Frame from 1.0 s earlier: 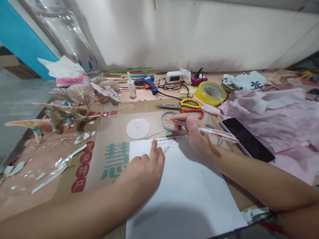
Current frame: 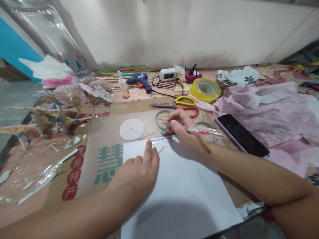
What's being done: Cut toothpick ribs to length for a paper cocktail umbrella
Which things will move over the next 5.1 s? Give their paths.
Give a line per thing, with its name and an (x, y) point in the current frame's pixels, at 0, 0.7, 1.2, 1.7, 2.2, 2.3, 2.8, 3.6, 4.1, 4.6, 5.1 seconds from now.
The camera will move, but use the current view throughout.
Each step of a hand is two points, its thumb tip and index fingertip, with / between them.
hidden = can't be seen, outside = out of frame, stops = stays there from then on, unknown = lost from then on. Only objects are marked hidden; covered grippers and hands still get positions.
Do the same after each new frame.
clear pen with red markings: (195, 131) (189, 153) (188, 153) (191, 142) (185, 142) (186, 142) (184, 142) (184, 142) (186, 137) (205, 128) (206, 129)
clear plastic triangle ruler: (160, 145) (160, 152) (161, 152) (157, 148) stops
left hand: (143, 165)/(152, 151) (147, 165)/(155, 149) (147, 166)/(155, 149) (145, 166)/(153, 151) (146, 165)/(153, 150) (145, 165)/(153, 150) (144, 166)/(154, 150) (145, 165)/(154, 150) (139, 142)/(143, 144) (148, 123)/(150, 124) (143, 131)/(143, 133)
right hand: (169, 121)/(169, 122) (157, 146)/(149, 144) (156, 146)/(150, 143) (160, 137)/(166, 138) (160, 139)/(168, 142) (160, 139)/(168, 142) (159, 140)/(167, 142) (160, 139)/(167, 141) (161, 135)/(168, 138) (185, 106)/(179, 109) (182, 110)/(181, 113)

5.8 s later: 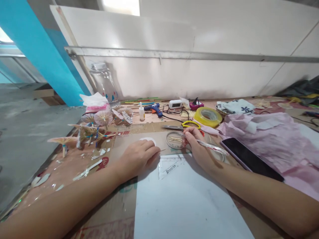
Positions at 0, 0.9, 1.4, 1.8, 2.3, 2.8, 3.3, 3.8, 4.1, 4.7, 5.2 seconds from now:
clear pen with red markings: (208, 146) (204, 143) (204, 144) (204, 145) (203, 146) (204, 152) (184, 160) (180, 164) (188, 164) (188, 170) (185, 172)
left hand: (157, 152)/(157, 153) (158, 150)/(157, 150) (158, 149)/(157, 149) (159, 150)/(157, 151) (157, 154)/(155, 154) (158, 151)/(156, 153) (163, 152)/(161, 155) (166, 181)/(168, 173) (163, 185)/(169, 177) (161, 183)/(164, 174) (150, 183)/(162, 176)
right hand: (185, 131)/(185, 135) (181, 132)/(181, 135) (181, 132)/(181, 134) (181, 134)/(181, 135) (180, 135)/(180, 138) (178, 138)/(178, 140) (172, 153)/(171, 154) (173, 156)/(173, 157) (170, 152)/(172, 154) (168, 158)/(164, 156) (166, 159)/(165, 158)

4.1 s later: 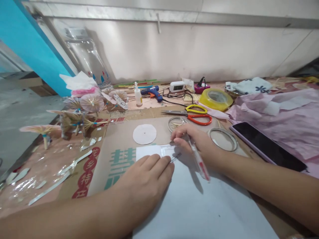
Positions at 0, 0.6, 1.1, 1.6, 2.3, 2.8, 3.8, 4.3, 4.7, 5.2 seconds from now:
clear pen with red markings: (196, 154) (197, 161) (192, 163) (194, 164) (193, 160) (193, 162) (196, 168) (197, 168) stops
wooden toothpick: hidden (160, 140) (160, 141) (161, 143) (162, 138) (162, 140) (161, 149) (161, 147) (162, 149) (161, 152)
clear plastic triangle ruler: (169, 153) (167, 155) (168, 156) (167, 153) (168, 154) (167, 155) (168, 159) (168, 157) (168, 158) (168, 160)
left hand: (166, 178)/(172, 168) (164, 176)/(167, 165) (151, 175)/(165, 167) (156, 172)/(167, 157) (151, 176)/(165, 163) (152, 177)/(167, 161) (166, 175)/(167, 160) (166, 176)/(168, 161) (161, 178)/(168, 163) (157, 178)/(167, 163)
right hand: (174, 140)/(176, 142) (171, 147)/(167, 145) (169, 148)/(167, 147) (171, 148)/(168, 148) (172, 145)/(169, 145) (171, 146)/(169, 145) (169, 156)/(165, 153) (171, 153)/(166, 151) (171, 154)/(166, 152) (170, 157)/(167, 154)

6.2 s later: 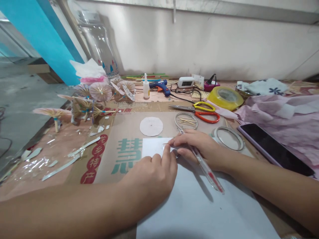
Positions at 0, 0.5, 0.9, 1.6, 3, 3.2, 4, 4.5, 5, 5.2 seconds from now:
left hand: (164, 167)/(172, 154) (162, 166)/(171, 153) (172, 168)/(173, 154) (173, 165)/(171, 152) (162, 166)/(170, 152) stops

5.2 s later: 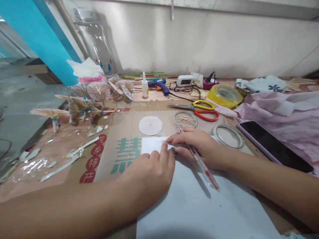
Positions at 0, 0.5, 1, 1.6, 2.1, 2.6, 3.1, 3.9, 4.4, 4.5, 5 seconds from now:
clear pen with red markings: (201, 163) (200, 163) (200, 164) (213, 162) (228, 143) (229, 140) (213, 142) (207, 143) (207, 143) (207, 143) (206, 140)
left hand: (161, 164)/(169, 152) (161, 164)/(169, 152) (160, 163)/(168, 152) (157, 162)/(167, 151) (153, 164)/(167, 153) (154, 165)/(167, 153) (156, 164)/(168, 152) (157, 163)/(170, 151) (158, 163)/(169, 150) (158, 163)/(169, 151) (160, 158)/(164, 151)
right hand: (174, 150)/(171, 146) (174, 150)/(171, 146) (174, 150)/(170, 147) (179, 141)/(174, 140) (199, 117)/(189, 122) (201, 121)/(181, 126) (180, 137)/(186, 137) (178, 140)/(185, 142) (177, 140)/(184, 141) (177, 140)/(184, 141) (179, 138)/(186, 139)

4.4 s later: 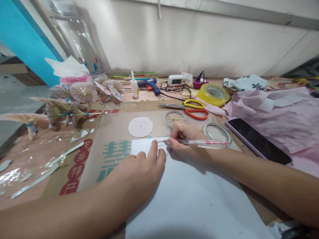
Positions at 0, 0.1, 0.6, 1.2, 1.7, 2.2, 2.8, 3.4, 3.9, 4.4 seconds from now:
clear pen with red markings: (196, 142) (197, 142) (196, 139) (199, 138) (214, 118) (218, 128) (266, 131) (206, 88) hidden hidden
wooden toothpick: (162, 141) (162, 141) (162, 141) (162, 139) (162, 125) (162, 111) (160, 121) (160, 123) (161, 123) (156, 119)
left hand: (149, 166)/(161, 151) (149, 166)/(161, 151) (151, 160)/(156, 153) (145, 142)/(150, 146) (150, 127)/(150, 130) (156, 116)/(155, 117) (154, 129)/(152, 133) (154, 129)/(153, 133) (154, 130)/(155, 134) (152, 130)/(153, 132)
right hand: (168, 141)/(175, 141) (168, 141)/(175, 141) (169, 139)/(176, 139) (173, 126)/(171, 126) (200, 99)/(192, 104) (200, 107)/(184, 103) unknown

